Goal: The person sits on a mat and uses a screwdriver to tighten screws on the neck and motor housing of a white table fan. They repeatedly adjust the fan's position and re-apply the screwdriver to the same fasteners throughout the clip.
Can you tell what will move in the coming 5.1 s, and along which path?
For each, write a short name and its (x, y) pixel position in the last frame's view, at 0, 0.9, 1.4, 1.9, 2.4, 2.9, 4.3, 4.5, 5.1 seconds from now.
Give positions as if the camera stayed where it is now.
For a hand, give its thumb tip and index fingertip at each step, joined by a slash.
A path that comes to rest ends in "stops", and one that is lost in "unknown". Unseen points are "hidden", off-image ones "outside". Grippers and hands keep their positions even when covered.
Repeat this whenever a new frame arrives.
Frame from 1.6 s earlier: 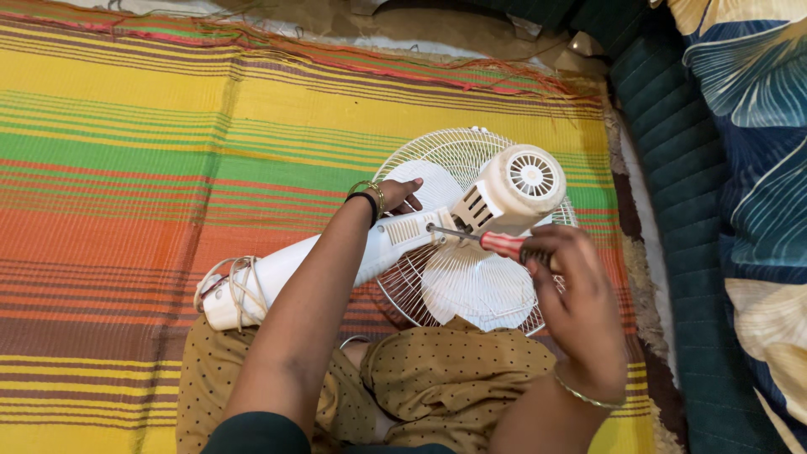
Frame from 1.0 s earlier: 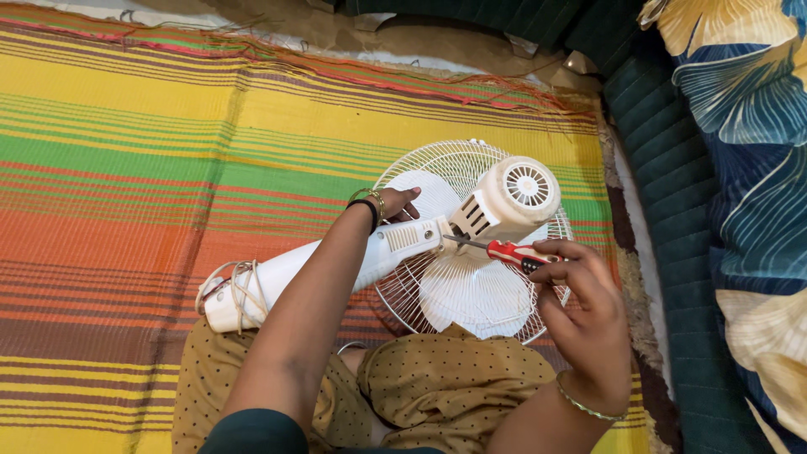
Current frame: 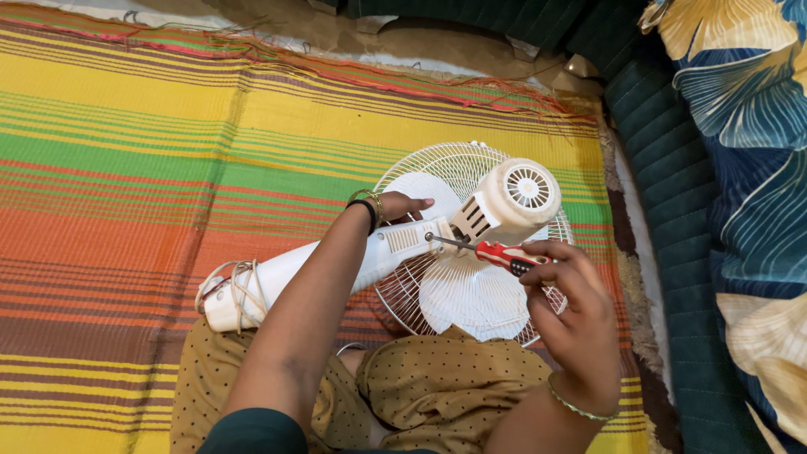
left hand: (433, 203)/(419, 223) (419, 243)/(424, 225) (420, 241)/(424, 226) (420, 241)/(424, 225) (420, 240)/(424, 225) (420, 241)/(422, 226) (426, 210)/(416, 220) (426, 206)/(415, 220) (423, 200)/(414, 219)
right hand: (533, 293)/(529, 277) (536, 279)/(541, 257) (526, 269)/(531, 247) (516, 265)/(524, 245) (505, 268)/(547, 227) (515, 261)/(552, 221) (515, 264)/(536, 223) (511, 257)/(552, 243) (516, 266)/(543, 227)

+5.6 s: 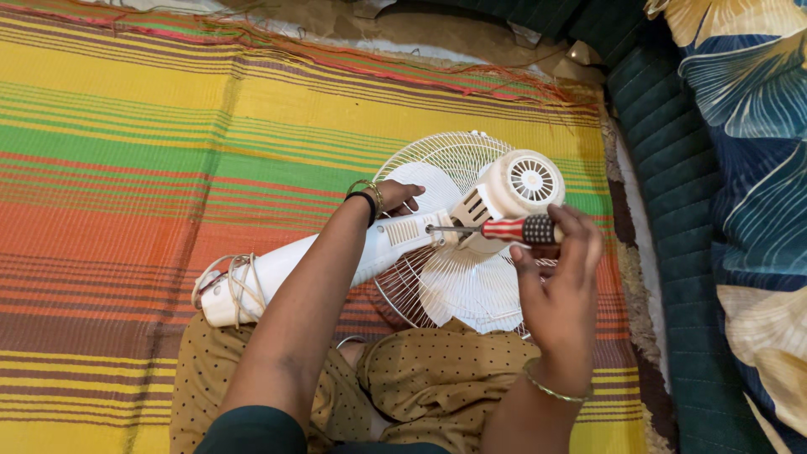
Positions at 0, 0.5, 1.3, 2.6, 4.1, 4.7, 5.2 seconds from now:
screwdriver with stars-and-stripes handle: (499, 230) (501, 232) (497, 242) (495, 236) (489, 247) stops
right hand: (516, 242)/(550, 208) (524, 247)/(561, 211) (524, 249)/(563, 231) (507, 248)/(560, 205) (505, 260)/(546, 242) (507, 257)/(556, 244) (507, 247)/(552, 245)

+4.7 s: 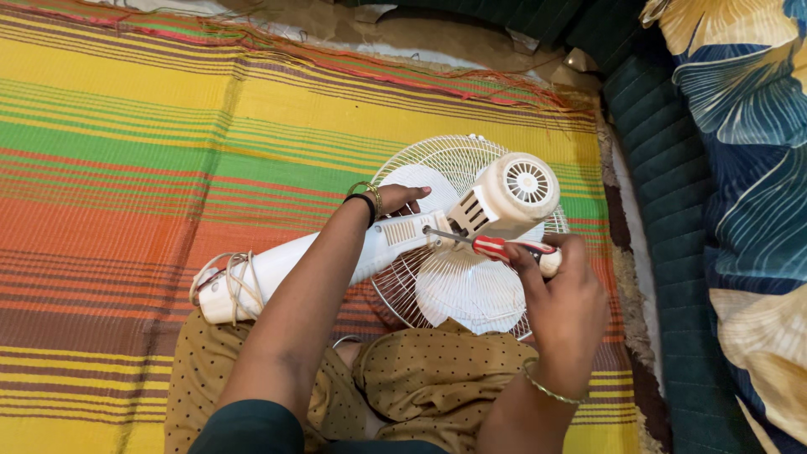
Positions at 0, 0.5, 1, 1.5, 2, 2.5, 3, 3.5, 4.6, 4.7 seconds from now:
screwdriver with stars-and-stripes handle: (492, 247) (492, 248) (489, 242) (495, 241) (494, 236) (497, 241) (496, 248) (491, 247) (590, 345) (590, 345)
left hand: (431, 191)/(417, 216) (430, 191)/(417, 216) (431, 190)/(417, 216) (430, 191)/(416, 217) (430, 190)/(417, 216) (430, 191)/(417, 217) (431, 192)/(418, 218) (436, 191)/(421, 200) (329, 263)/(336, 248) (318, 263)/(325, 245)
right hand: (508, 255)/(555, 242) (508, 244)/(552, 243) (509, 240)/(544, 241) (523, 252)/(551, 232) (516, 267)/(532, 229) (513, 252)/(561, 225) (532, 242)/(561, 236) (508, 254)/(548, 260) (574, 248)/(552, 261) (574, 243)/(551, 249)

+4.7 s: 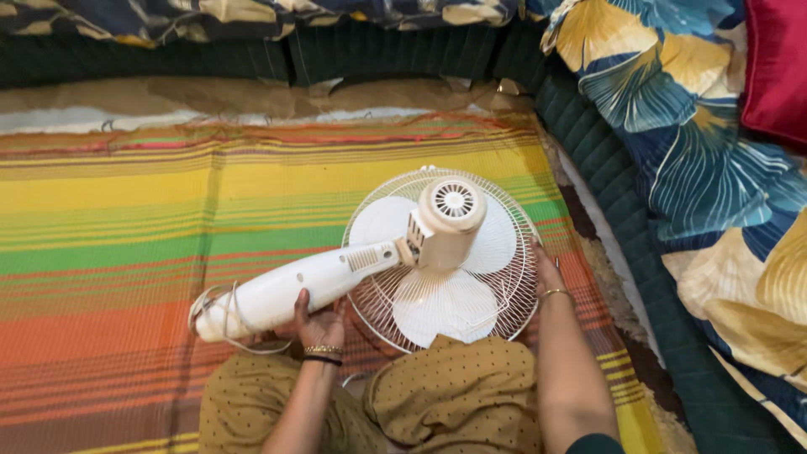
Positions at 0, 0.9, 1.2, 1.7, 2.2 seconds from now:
white table fan: (400, 259) (311, 209) (308, 196) (310, 184) (331, 167)
left hand: (304, 294)/(310, 279) (243, 216)/(206, 197) (225, 169)/(185, 178) (227, 229)/(195, 210) (275, 228)/(248, 213)
right hand: (534, 235)/(518, 246) (466, 266)/(477, 215) (386, 243)/(380, 191) (375, 196)/(393, 123) (469, 125)/(465, 110)

